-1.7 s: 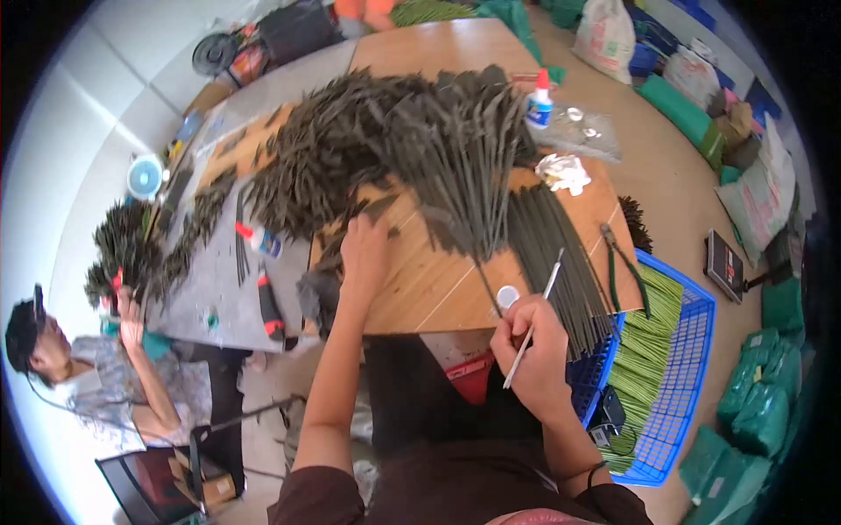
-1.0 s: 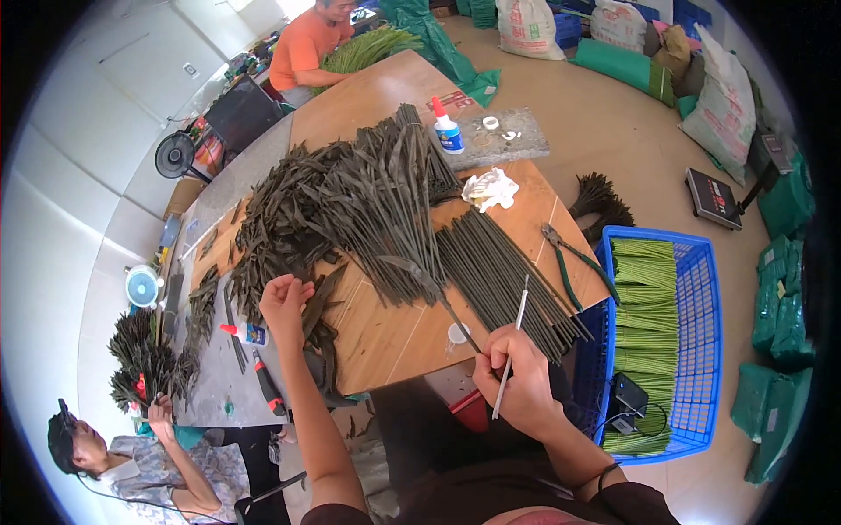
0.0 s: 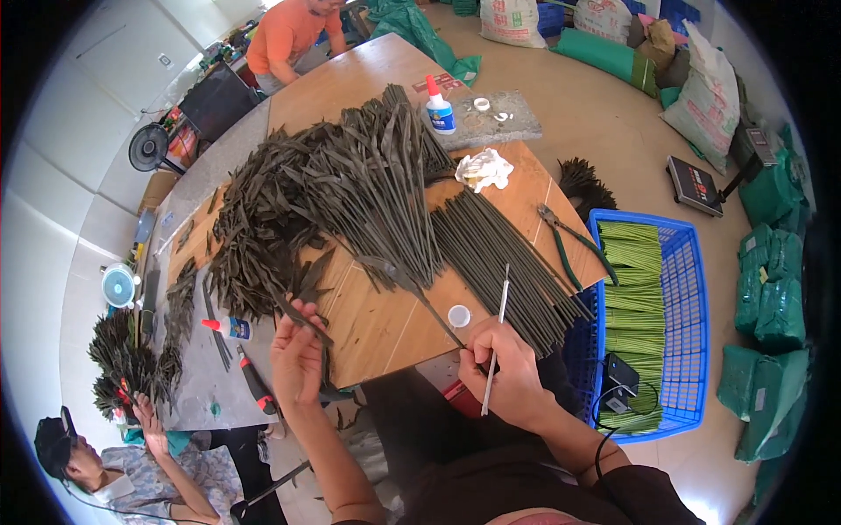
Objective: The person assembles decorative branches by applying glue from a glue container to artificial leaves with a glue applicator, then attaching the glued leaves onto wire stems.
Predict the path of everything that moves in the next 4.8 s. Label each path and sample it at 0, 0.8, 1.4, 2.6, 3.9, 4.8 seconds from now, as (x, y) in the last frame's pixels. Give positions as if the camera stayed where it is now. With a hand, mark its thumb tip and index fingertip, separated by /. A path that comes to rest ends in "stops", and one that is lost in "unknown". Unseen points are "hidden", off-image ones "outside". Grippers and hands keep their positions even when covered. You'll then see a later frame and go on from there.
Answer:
thin white glue applicator: (495, 341) (470, 348) (454, 369) (478, 359) (470, 363) (504, 337)
dark wire stem with leaves: (428, 307) (404, 318) (379, 361) (403, 355) (405, 354) (417, 365)
dark artificial leaf: (300, 316) (355, 329) (353, 336) (374, 330) (367, 328) (383, 333)
left hand: (306, 329)/(295, 305) (358, 332)/(365, 327) (358, 340)/(364, 338) (344, 329)/(374, 327) (375, 346)/(377, 332) (388, 342)/(393, 338)
right hand: (469, 358)/(486, 357) (429, 358)/(447, 361) (425, 386)/(442, 390) (448, 377)/(465, 380) (443, 378)/(455, 379) (490, 329)/(472, 323)

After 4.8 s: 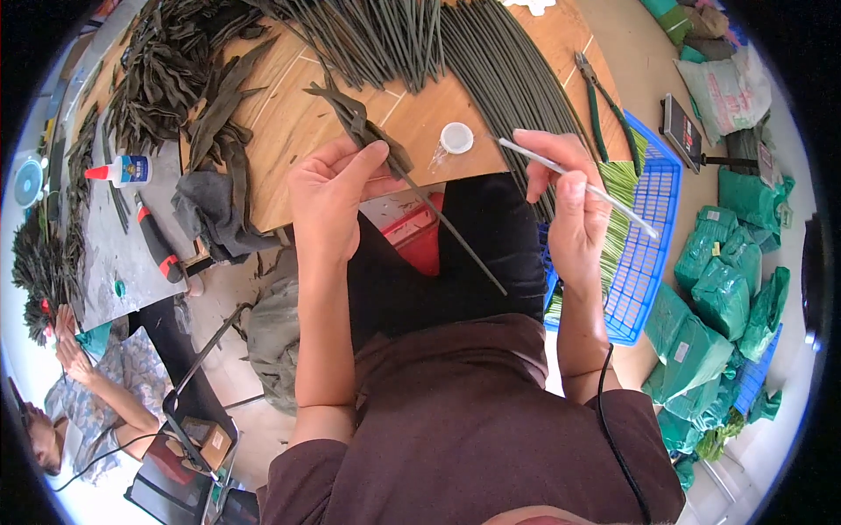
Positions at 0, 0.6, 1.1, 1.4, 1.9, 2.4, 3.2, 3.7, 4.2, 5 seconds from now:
thin white glue applicator: (578, 182) (537, 156) (535, 176) (520, 184) (525, 196) (518, 214) (496, 229) (497, 230) (567, 204) (558, 182)
dark wire stem with leaves: (414, 188) (412, 189) (426, 184) (429, 189) (429, 192) (426, 200) (432, 201) (439, 199) (408, 193) (422, 190)
dark artificial leaf: (371, 133) (377, 135) (392, 135) (396, 139) (393, 141) (385, 148) (395, 149) (407, 146) (374, 138) (388, 131)
left hand: (377, 146)/(383, 143) (382, 151)/(387, 151) (397, 148)/(402, 146) (399, 151)/(403, 147) (396, 152)/(403, 150) (387, 160)/(396, 145) (423, 204)/(408, 156) (426, 193)/(422, 159) (389, 165)/(387, 154) (402, 157)/(400, 148)
right hand: (568, 164)/(528, 147) (517, 146)/(500, 148) (544, 161)/(508, 166) (522, 174)/(489, 181) (529, 186)/(495, 193) (490, 224)/(490, 209) (449, 236)/(479, 224) (450, 230)/(476, 225) (542, 180)/(516, 166) (558, 164)/(514, 164)

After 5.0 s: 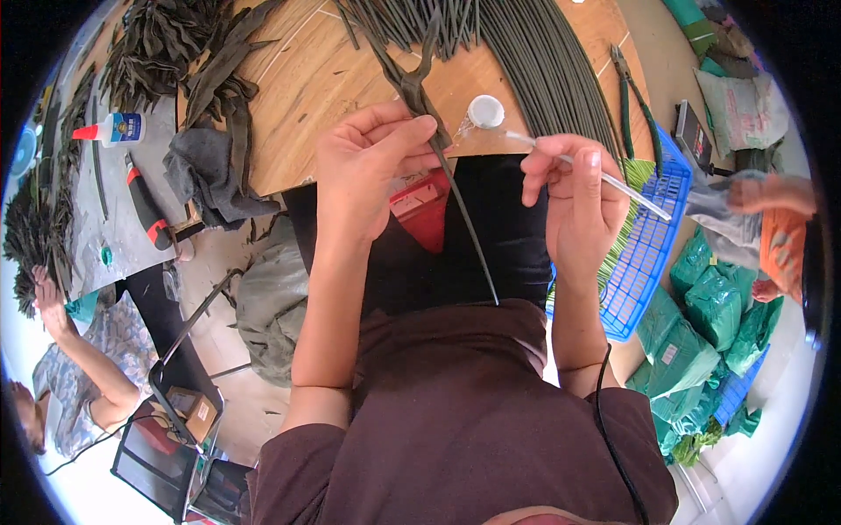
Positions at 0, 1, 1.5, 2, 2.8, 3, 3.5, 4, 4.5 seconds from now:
thin white glue applicator: (587, 169) (588, 190) (525, 207) (513, 227) (561, 222) (554, 227) (548, 228) (616, 204) outside
dark wire stem with leaves: (443, 160) (438, 162) (449, 149) (438, 170) (439, 148) (436, 160) (436, 157) (522, 61) outside
dark artificial leaf: (413, 94) (390, 83) (379, 68) (372, 88) (321, 99) (307, 115) (313, 102) outside hidden
left hand: (425, 123)/(424, 114) (421, 124)/(415, 113) (422, 124)/(414, 99) (423, 157)/(416, 119) (425, 156)/(416, 120) (417, 169)/(401, 132) (421, 169)/(410, 113) (413, 143)/(406, 80) (341, 97)/(341, 82)
right hand: (590, 151)/(544, 145) (583, 184)/(538, 173) (471, 204)/(502, 208) (460, 222)/(493, 224) (498, 208)/(541, 220) (491, 216)/(534, 226) (484, 215)/(525, 227) (561, 166)/(597, 192) outside

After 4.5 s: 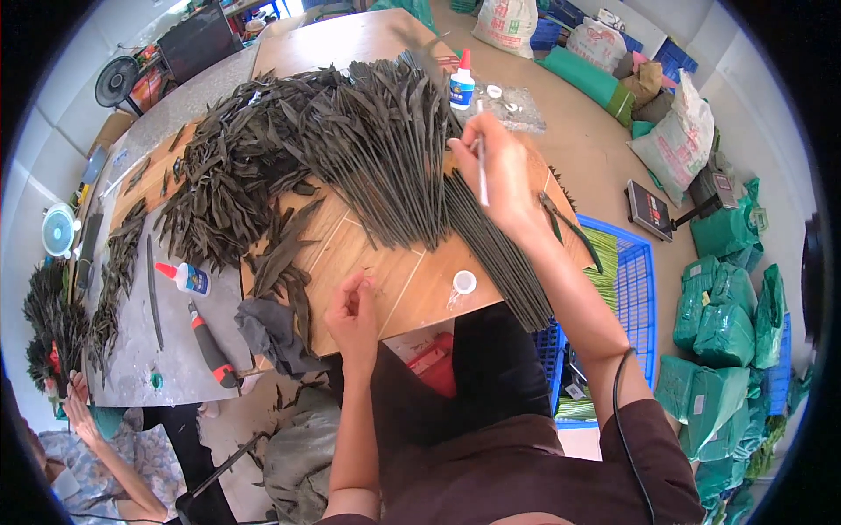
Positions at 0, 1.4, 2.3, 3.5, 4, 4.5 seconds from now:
thin white glue applicator: (481, 168) (510, 231) (533, 216) (600, 252) (574, 277) (564, 300)
dark artificial leaf: hidden hidden (276, 202) (297, 231) (353, 256) (372, 258)
left hand: (362, 286)/(360, 274) (356, 264)/(349, 256) (275, 228)/(265, 228) (305, 249)/(308, 243) (351, 266)/(325, 243) (377, 276)/(376, 270)
right hand: (455, 145)/(471, 142) (502, 232)/(507, 227) (515, 212)/(526, 215) (574, 232)/(582, 244) (548, 260)/(561, 271) (534, 289)/(551, 297)

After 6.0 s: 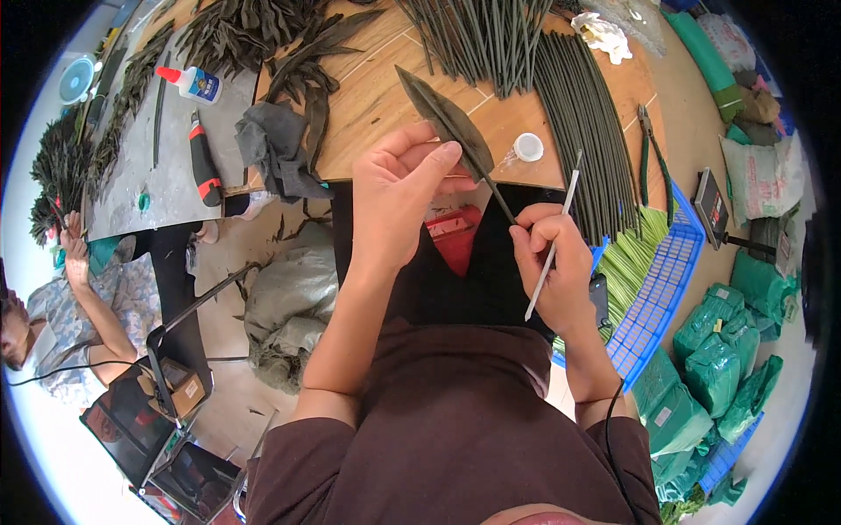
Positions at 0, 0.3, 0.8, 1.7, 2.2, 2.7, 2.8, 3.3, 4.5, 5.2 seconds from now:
thin white glue applicator: (556, 239) (550, 239) (545, 235) (534, 234) (617, 225) (597, 197) (593, 194) (609, 197) (588, 247) (572, 250)
dark artificial leaf: (447, 118) (447, 120) (453, 128) (452, 134) (456, 144) (452, 146) (454, 146) (465, 143) (468, 147) (479, 156)
dark wire stem: (493, 188) (492, 191) (491, 194) (487, 205) (481, 209) (477, 212) (479, 212) (489, 207) (492, 212) (494, 219)
left hand: (453, 145)/(453, 131) (456, 146)/(454, 133) (464, 155)/(460, 139) (461, 156)/(460, 146) (461, 161)/(460, 155) (456, 162)/(456, 154) (457, 161)/(457, 153) (468, 156)/(469, 149) (475, 165)/(478, 156) (483, 172)/(481, 159)
right hand: (517, 231)/(538, 244) (511, 236)/(532, 241) (509, 232)/(526, 236) (505, 239)/(515, 238) (615, 205)/(582, 177) (587, 182)/(571, 180) (583, 180)/(567, 178) (621, 189)/(587, 181) (607, 246)/(580, 238) (575, 246)/(551, 239)

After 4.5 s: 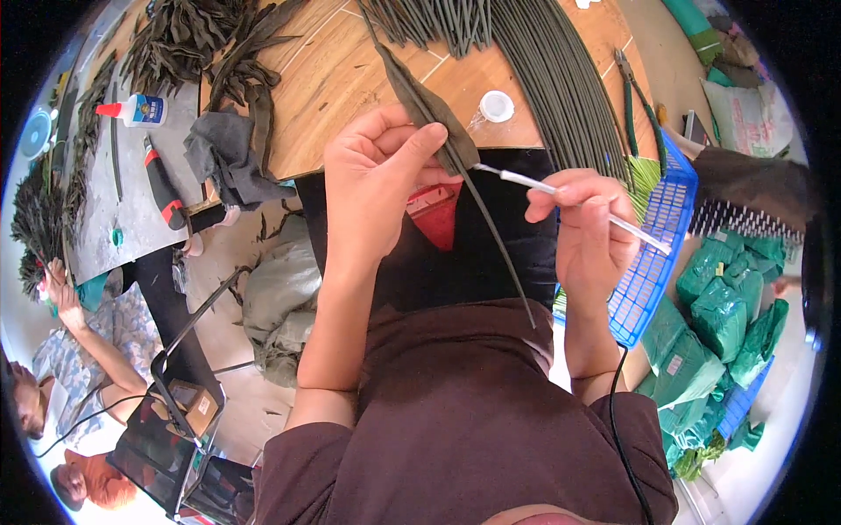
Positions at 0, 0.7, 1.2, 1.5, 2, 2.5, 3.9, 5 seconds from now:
thin white glue applicator: (574, 202) (557, 207) (568, 211) (555, 211) (587, 211) (537, 205) (512, 194) (580, 183)
dark artificial leaf: (427, 109) (440, 117) (437, 116) (440, 119) (431, 113) (443, 121) (441, 108) (431, 105)
dark wire stem: (464, 175) (467, 182) (468, 186) (468, 188) (464, 182) (470, 179) (457, 171) (446, 164)
left hand: (438, 127)/(440, 117) (447, 133)/(444, 120) (444, 132)/(443, 120) (445, 137)/(443, 126) (440, 132)/(438, 121) (449, 146)/(444, 125) (446, 147)/(448, 125) (438, 142)/(446, 131)
right hand: (596, 200)/(564, 194) (559, 203)/(532, 197) (572, 209)/(545, 201) (556, 210)/(529, 201) (597, 213)/(566, 199) (483, 220)/(520, 216) (471, 197)/(489, 195) (609, 174)/(559, 171)

